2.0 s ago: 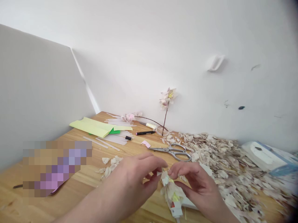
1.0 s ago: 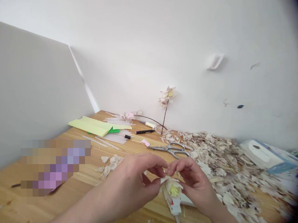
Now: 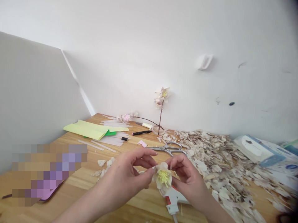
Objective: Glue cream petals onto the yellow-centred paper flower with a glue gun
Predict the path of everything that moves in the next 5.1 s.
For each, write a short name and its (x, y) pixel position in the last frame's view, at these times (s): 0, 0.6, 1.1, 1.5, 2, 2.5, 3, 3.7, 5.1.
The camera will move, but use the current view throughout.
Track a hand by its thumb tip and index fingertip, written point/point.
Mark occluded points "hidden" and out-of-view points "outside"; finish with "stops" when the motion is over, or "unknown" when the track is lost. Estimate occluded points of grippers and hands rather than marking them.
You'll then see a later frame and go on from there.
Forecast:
cream paper flower with yellow centre: (163, 177) (163, 173) (162, 169) (160, 168) (160, 164) (165, 155) (160, 167) (120, 166) (110, 163)
left hand: (158, 169)/(159, 156) (157, 164)/(156, 154) (155, 155)/(154, 151) (152, 146)/(155, 149) (144, 142)/(152, 146) (156, 164)/(156, 154) (165, 173)/(167, 172) (127, 168)/(128, 167) (121, 169)/(118, 166)
right hand: (166, 173)/(172, 170) (165, 172)/(171, 169) (163, 172)/(170, 168) (163, 171)/(170, 169) (162, 169)/(170, 167) (163, 161)/(174, 165) (157, 172)/(171, 172) (161, 174)/(157, 176) (134, 182)/(128, 178)

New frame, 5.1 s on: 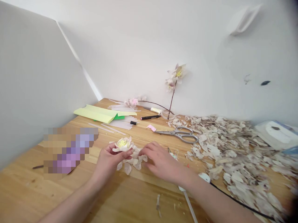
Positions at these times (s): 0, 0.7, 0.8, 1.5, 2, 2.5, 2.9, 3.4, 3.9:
cream paper flower with yellow centre: (123, 144) (118, 139) (118, 140) (153, 194) (157, 183) stops
small cream petal: hidden hidden hidden (147, 150) (154, 155) (146, 159) stops
left hand: (133, 150)/(129, 147) (128, 143)/(126, 144) (128, 144)/(126, 145) (151, 187)/(158, 191) (138, 174)/(148, 163) (143, 159)/(145, 156) (144, 158)/(146, 155) (143, 162)/(147, 158) (143, 162)/(146, 159)
right hand: (145, 162)/(139, 158) (147, 165)/(145, 170) (149, 173)/(143, 174) (151, 150)/(145, 146) (158, 155)/(156, 147) (152, 158)/(150, 150) (149, 157)/(150, 153) (152, 158)/(151, 153) (151, 160)/(151, 152)

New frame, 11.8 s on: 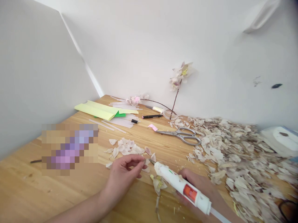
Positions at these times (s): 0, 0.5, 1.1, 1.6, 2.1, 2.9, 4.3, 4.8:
cream paper flower with yellow centre: (159, 184) (159, 184) (159, 184) (159, 184) (158, 186) (197, 188) (207, 180) (213, 192)
white glue gun with red trigger: hidden hidden (184, 177) (188, 177) (210, 195) stops
small cream petal: (147, 162) (147, 161) (146, 160) (144, 157) (146, 158) hidden (185, 144) (189, 156)
left hand: (146, 162)/(145, 160) (145, 162)/(145, 160) (144, 160)/(144, 159) (142, 156)/(141, 155) (144, 158)/(143, 157) (190, 154)/(182, 155) (187, 142)/(181, 145) (186, 153)/(186, 155)

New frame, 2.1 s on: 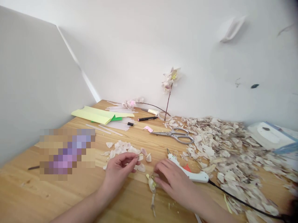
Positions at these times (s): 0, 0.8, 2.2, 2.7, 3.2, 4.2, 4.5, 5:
cream paper flower with yellow centre: (152, 183) (180, 177) (188, 169) (193, 179) (200, 186) (198, 180) (197, 178) (197, 177)
small cream petal: (141, 157) hidden (173, 142) (176, 152) (183, 161) (183, 163) (182, 161) (183, 160)
left hand: (139, 158)/(139, 157) (178, 150)/(173, 152) (174, 139)/(170, 142) (173, 149)/(173, 151) (176, 160)/(187, 163) (187, 163)/(184, 165) (185, 161)/(184, 164) (188, 161)/(186, 163)
right hand: (156, 178)/(155, 177) (177, 160)/(179, 166) (181, 166)/(181, 164) (188, 166)/(186, 165) (191, 173)/(193, 171) (189, 169)/(188, 168) stops

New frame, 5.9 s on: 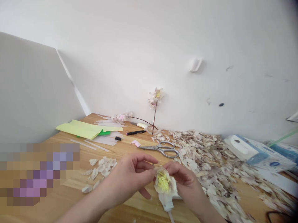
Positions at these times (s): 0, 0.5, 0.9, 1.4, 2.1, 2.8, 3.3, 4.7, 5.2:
cream paper flower with yellow centre: (164, 183) (164, 178) (162, 175) (161, 181) (142, 222) (143, 202) (148, 197) (145, 195) (145, 195)
white glue gun with red trigger: (169, 200) (169, 200) (169, 200) (169, 200) (169, 200) (169, 200) (169, 200) (169, 200) (158, 188)
left hand: (159, 171)/(160, 165) (152, 150)/(157, 158) (150, 148)/(155, 151) (150, 150)/(157, 156) (138, 150)/(134, 157) (132, 145)/(125, 156) (132, 154)/(126, 163) (132, 152)/(130, 142) (122, 155)/(122, 152)
right hand: (164, 179)/(166, 179) (163, 179)/(167, 176) (162, 177)/(166, 174) (159, 178)/(163, 175) (150, 204)/(143, 211) (157, 193)/(148, 194) (153, 185)/(154, 188) (187, 195)/(170, 177) (179, 196)/(166, 186)

